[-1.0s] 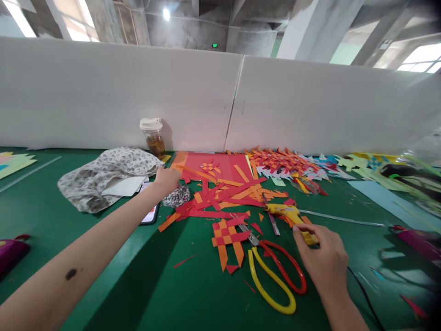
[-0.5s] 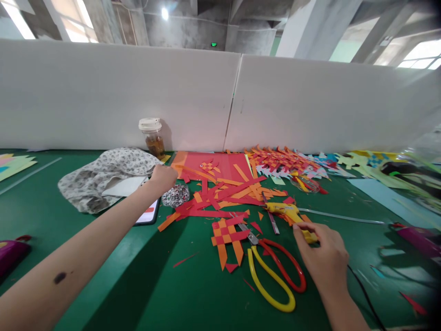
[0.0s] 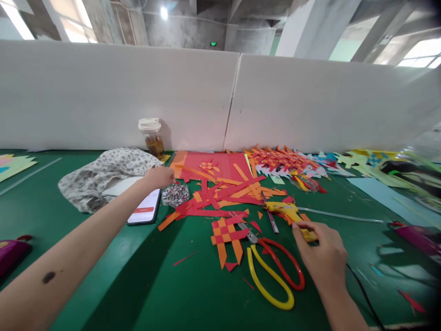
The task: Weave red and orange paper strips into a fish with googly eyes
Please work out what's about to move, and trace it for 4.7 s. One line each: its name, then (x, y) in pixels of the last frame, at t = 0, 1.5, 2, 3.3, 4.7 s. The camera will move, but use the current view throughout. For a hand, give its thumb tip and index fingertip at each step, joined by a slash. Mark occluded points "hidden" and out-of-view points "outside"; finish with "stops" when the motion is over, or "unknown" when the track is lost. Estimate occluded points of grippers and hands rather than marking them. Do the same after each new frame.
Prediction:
left hand: (175, 181)/(173, 182) (227, 215)/(220, 212) (211, 216)/(210, 215) (208, 242)/(211, 242) (208, 242)/(211, 242)
right hand: (298, 225)/(298, 226) (230, 218)/(223, 215) (220, 217)/(217, 215) (227, 225)/(210, 213) (232, 229)/(217, 228)

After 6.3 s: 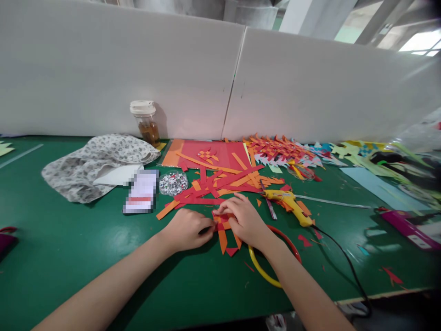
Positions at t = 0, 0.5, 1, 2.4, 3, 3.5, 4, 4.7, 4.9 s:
googly eye: hidden hidden hidden hidden (217, 213) (221, 200) (221, 201) (222, 202) (216, 207)
left hand: (210, 229)/(212, 230) (210, 229)/(212, 230) (210, 229)/(211, 230) (211, 229)/(215, 228) (213, 225)/(211, 225) (217, 213)/(213, 219) (217, 214)/(214, 219) (217, 214)/(211, 220) (221, 216)/(212, 218)
right hand: (235, 218)/(222, 215) (234, 219)/(220, 217) (233, 218)/(220, 217) (234, 218)/(222, 215) (229, 211)/(226, 205) (232, 202)/(238, 196) (229, 204)/(236, 196) (229, 203)/(233, 199) (225, 208)/(229, 202)

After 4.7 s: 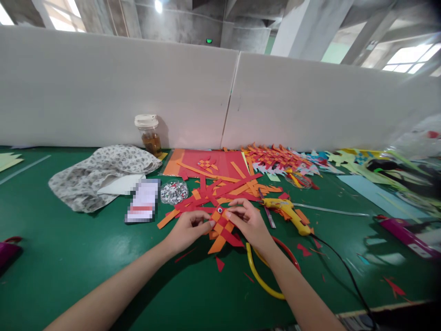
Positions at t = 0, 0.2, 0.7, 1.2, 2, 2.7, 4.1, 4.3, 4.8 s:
red and orange woven paper fish: (222, 224) (219, 229) (217, 230) (215, 231) (217, 233) (216, 232) (215, 237) stops
googly eye: (220, 211) (215, 216) (212, 217) (212, 216) (214, 219) stops
left hand: (215, 223)/(210, 228) (219, 225)/(211, 227) (219, 224)/(214, 229) (219, 223)/(216, 231) (219, 225)/(216, 234) (219, 225)/(215, 234) stops
right hand: (227, 212)/(231, 207) (223, 217)/(227, 210) (227, 219)/(228, 219) (223, 220)/(226, 222) (223, 217)/(233, 221) (222, 218)/(232, 220) (220, 221)/(227, 226) (220, 222)/(229, 226) (221, 220)/(225, 221)

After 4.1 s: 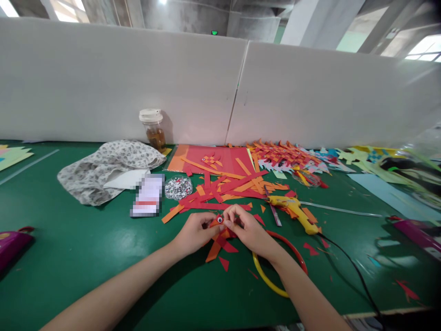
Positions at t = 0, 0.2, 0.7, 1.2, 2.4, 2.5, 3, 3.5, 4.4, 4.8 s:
right hand: (226, 218)/(233, 223) (225, 219)/(234, 223) (227, 217)/(231, 218) (222, 217)/(224, 222) (228, 211)/(228, 215) (227, 214)/(226, 217) (226, 218)/(221, 221) (227, 216)/(225, 220) (225, 221)/(238, 224) (226, 220)/(239, 225)

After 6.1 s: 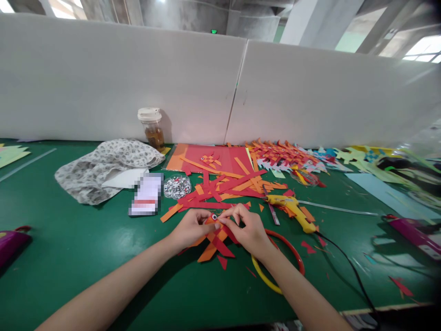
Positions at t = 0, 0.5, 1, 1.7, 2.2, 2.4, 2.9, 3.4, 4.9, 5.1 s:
right hand: (224, 218)/(239, 225) (224, 218)/(241, 223) (223, 216)/(239, 224) (223, 218)/(238, 224) (232, 207)/(244, 212) (232, 207)/(236, 208) (224, 215)/(222, 219) (225, 216)/(223, 223) stops

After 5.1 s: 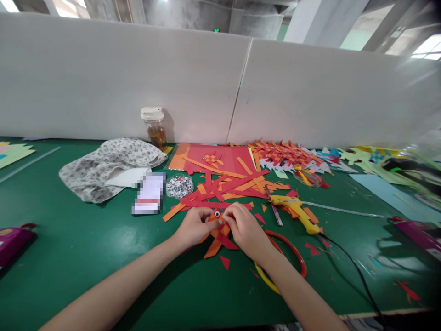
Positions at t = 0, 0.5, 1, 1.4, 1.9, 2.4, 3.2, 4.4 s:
red and orange woven paper fish: (219, 230) (217, 239) (217, 241) (218, 239) (216, 228) (219, 234) stops
googly eye: (217, 213) (212, 224) (210, 229) (210, 227) (208, 220) (212, 224) (212, 226) (213, 223)
left hand: (225, 221)/(219, 228) (213, 212)/(215, 225) (213, 224)/(214, 228) (213, 222)/(214, 226) (211, 215)/(211, 219) (212, 218)/(216, 223) stops
right hand: (227, 215)/(226, 222) (225, 222)/(222, 230) (222, 226)/(220, 230) (223, 224)/(221, 231) (224, 218)/(223, 223) (222, 220)/(221, 224) (223, 220)/(220, 226) (226, 219)/(222, 225)

